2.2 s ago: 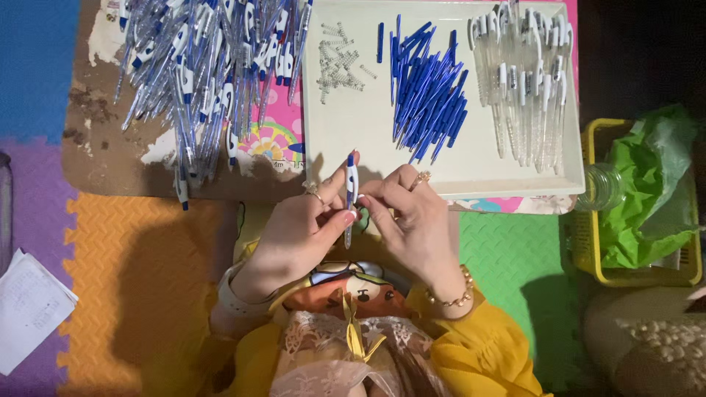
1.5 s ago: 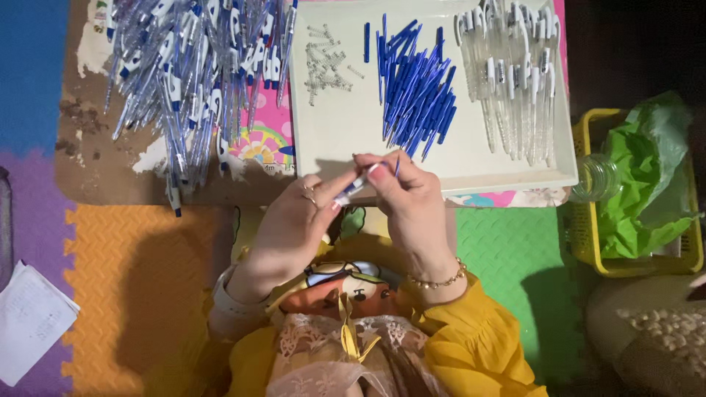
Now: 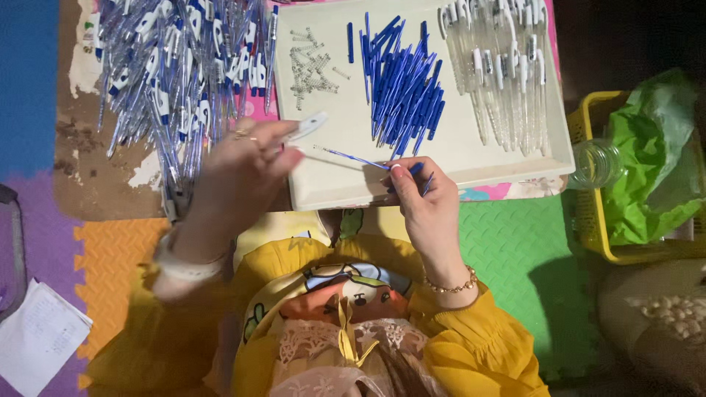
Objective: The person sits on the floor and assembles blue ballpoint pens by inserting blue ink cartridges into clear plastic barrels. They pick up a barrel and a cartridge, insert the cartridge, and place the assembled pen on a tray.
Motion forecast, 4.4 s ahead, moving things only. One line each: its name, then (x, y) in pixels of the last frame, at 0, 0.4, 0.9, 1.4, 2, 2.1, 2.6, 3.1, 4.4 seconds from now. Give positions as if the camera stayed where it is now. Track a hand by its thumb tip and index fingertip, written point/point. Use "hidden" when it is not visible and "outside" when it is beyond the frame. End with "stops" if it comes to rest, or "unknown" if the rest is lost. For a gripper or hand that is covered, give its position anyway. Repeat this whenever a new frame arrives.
clear pen barrel with white clip: (289, 136) (292, 102) (311, 94) (498, 109) hidden hidden hidden hidden hidden
clear pen barrel with white clip: hidden hidden hidden hidden hidden hidden hidden (256, 74) (333, 197)
thin blue rod: (426, 184) (451, 169) (471, 154) (489, 141) (370, 172) (329, 162) (319, 124) (352, 173) hidden
blue ink cartridge: (370, 163) (401, 160) (424, 106) hidden hidden hidden hidden hidden hidden
left hand: (297, 151)/(293, 132) (290, 112)/(297, 116) (329, 126)/(339, 96) (365, 176)/(360, 138) (274, 183)/(273, 165) (279, 180)/(279, 162) (242, 117)/(243, 107) (247, 116)/(250, 63) (324, 226)/(331, 183)
right hand: (397, 168)/(391, 170) (427, 158)/(424, 154) (416, 105)/(423, 85) (467, 135)/(469, 138) (363, 175)/(365, 163) (330, 168)/(333, 148) (303, 128)/(317, 129) (359, 178)/(342, 178) (348, 191)/(343, 183)

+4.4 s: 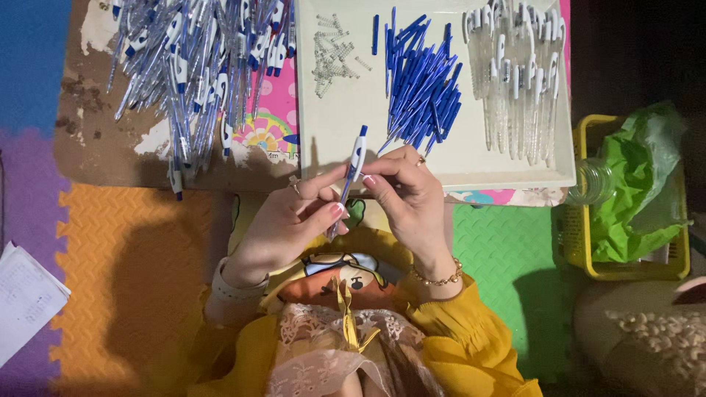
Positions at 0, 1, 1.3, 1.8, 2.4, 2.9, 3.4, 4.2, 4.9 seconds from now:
clear pen barrel with white clip: (350, 180) (357, 173) (353, 189) (344, 180) (328, 144) (333, 141) (338, 110) (396, 101) (530, 102)
thin blue rod: hidden hidden (411, 162) (473, 143) (429, 166) (440, 177) (499, 164) (456, 164) (532, 96)
blue ink cartridge: hidden hidden hidden (425, 155) (390, 158) (392, 158) (447, 146) hidden hidden
left hand: (338, 208)/(348, 167) (345, 208)/(350, 169) (341, 204)/(355, 172) (325, 181)/(342, 170) (327, 129)/(330, 133) (334, 150)/(332, 129) (345, 122)/(321, 129) (394, 131)/(413, 108) (384, 170)/(388, 148)
right hand: (366, 176)/(362, 167) (375, 184)/(367, 177) (389, 158)/(379, 151) (455, 131)/(436, 125) (395, 159)/(390, 159) (410, 162)/(405, 164) (468, 140)/(466, 144) (413, 149)/(419, 136) (513, 104)/(529, 91)

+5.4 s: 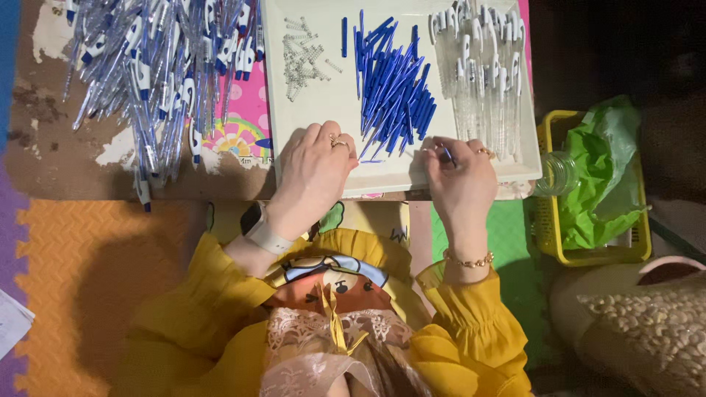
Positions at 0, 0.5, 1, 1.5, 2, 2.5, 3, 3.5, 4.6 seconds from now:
clear pen barrel with white clip: hidden hidden hidden hidden hidden hidden hidden (293, 97) (333, 114)
thin blue rod: (448, 153) (437, 148) (428, 122) (379, 180) (362, 150) (355, 156) (368, 152) (334, 128) hidden
left hand: (356, 162)/(345, 165) (382, 124)/(383, 114) (389, 141)/(379, 90) (283, 177)/(276, 149) (262, 197)/(260, 174) (183, 43)/(175, 16) (199, 39)/outside (260, 97)/(279, 88) (320, 139)/(324, 110)
right hand: (426, 153)/(436, 143) (407, 158)/(433, 130) (404, 131)/(429, 108) (370, 185)/(373, 165) (359, 161)/(361, 139) (358, 161)/(366, 147) (364, 156)/(367, 148) (343, 131)/(327, 119) (348, 117)/(344, 109)

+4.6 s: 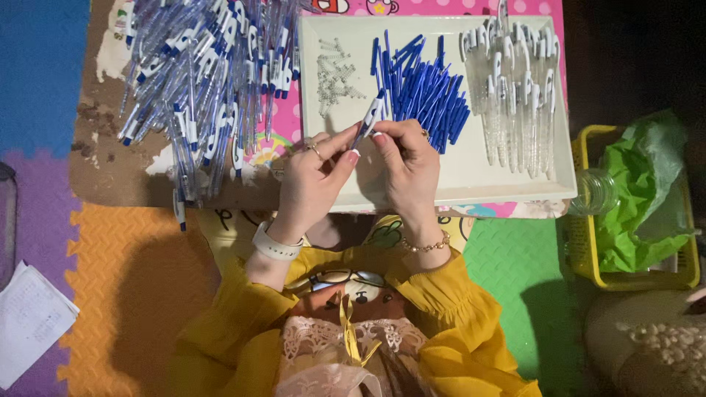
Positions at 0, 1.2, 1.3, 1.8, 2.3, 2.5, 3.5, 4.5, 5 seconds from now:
clear pen barrel with white clip: (364, 129) (344, 160) (346, 162) (323, 175) (345, 125) (322, 135) (343, 166) (422, 102) (532, 126)
thin blue rod: hidden (405, 134) (406, 134) (431, 127) (412, 135) (404, 139) (428, 141) (444, 169) (528, 136)
blue ink cartridge: hidden hidden hidden (387, 139) (376, 127) (361, 135) (389, 141) hidden hidden
left hand: (350, 153)/(355, 126) (343, 168)/(348, 144) (341, 170)/(348, 152) (306, 190)/(317, 183) (357, 121)/(337, 126) (316, 135)/(295, 139) (336, 176)/(324, 188) (384, 160)/(371, 108) (281, 189)/(277, 168)
right hand: (379, 133)/(375, 125) (385, 132)/(379, 130) (389, 130)/(380, 131) (415, 119)/(400, 121) (393, 123)/(374, 122) (372, 138)/(367, 129) (402, 126)/(408, 123) (416, 154)/(419, 149) (502, 128)/(525, 113)

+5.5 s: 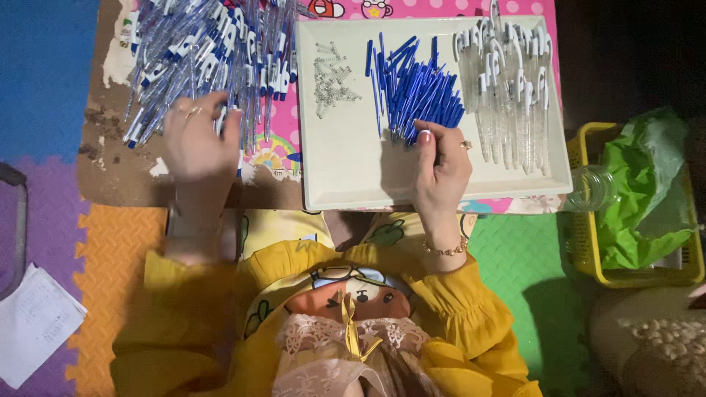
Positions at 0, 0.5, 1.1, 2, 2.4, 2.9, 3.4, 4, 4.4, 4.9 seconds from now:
clear pen barrel with white clip: hidden (293, 104) (357, 146) (354, 148) (352, 146) (356, 158) (362, 160) (355, 153) (349, 160) (342, 182)
thin blue rod: (424, 132) hidden hidden hidden hidden hidden hidden hidden hidden (459, 118)
left hand: (242, 115)/(229, 98) (278, 153)/(275, 124) (334, 185)/(341, 160) (332, 185)/(341, 158) (329, 188)/(333, 162) (327, 189)/(334, 165) (337, 200)/(342, 174) (327, 192)/(334, 165) (320, 195)/(328, 171) (303, 204)/(323, 191)
right hand: (426, 134)/(416, 123) (388, 145)/(382, 128) (372, 149)/(370, 132) (369, 151)/(364, 137) (365, 151)/(360, 142) (370, 160)/(364, 148) (375, 159)/(367, 151) (369, 153)/(361, 146) (402, 132)/(390, 123) (451, 110)/(431, 106)

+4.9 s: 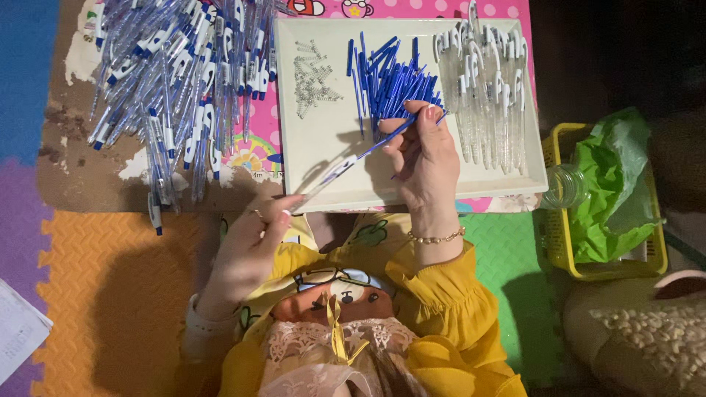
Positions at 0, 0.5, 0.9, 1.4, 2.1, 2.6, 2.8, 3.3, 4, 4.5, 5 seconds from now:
clear pen barrel with white clip: (324, 183) (303, 154) (293, 164) (317, 157) (318, 163) (287, 159) (288, 156) (400, 134) (499, 117) hidden hidden
blue and white ballpoint pen: (152, 192) (152, 192) (152, 192) (152, 192) (152, 192) (152, 192) (152, 192) (152, 192) (152, 177) (152, 167) (166, 118)
thin blue rod: (440, 118) (423, 145) (473, 121) (444, 136) (404, 157) (405, 129) (371, 105) (423, 171) (500, 113) (379, 177) (375, 182)
blue ink cartridge: (384, 141) (362, 129) (430, 136) hidden hidden hidden hidden hidden hidden hidden hidden
left hand: (284, 208)/(304, 193) (251, 179)/(273, 164) (250, 186)/(271, 175) (272, 178)/(289, 162) (266, 166)/(284, 150) (247, 178)/(261, 158) (244, 186)/(259, 163) (354, 232)/(365, 206) (213, 184)/(211, 167) (196, 181)/(188, 172) (189, 140)/(193, 128)
right hand: (433, 110)/(413, 106) (395, 132)/(385, 122) (450, 111)/(448, 106) (391, 126)/(373, 122) (360, 164)/(355, 157) (379, 133)/(383, 124) (364, 101)/(357, 88) (398, 158)/(394, 161) (475, 103)/(486, 88) (384, 180)/(368, 171) (377, 184)/(364, 167)

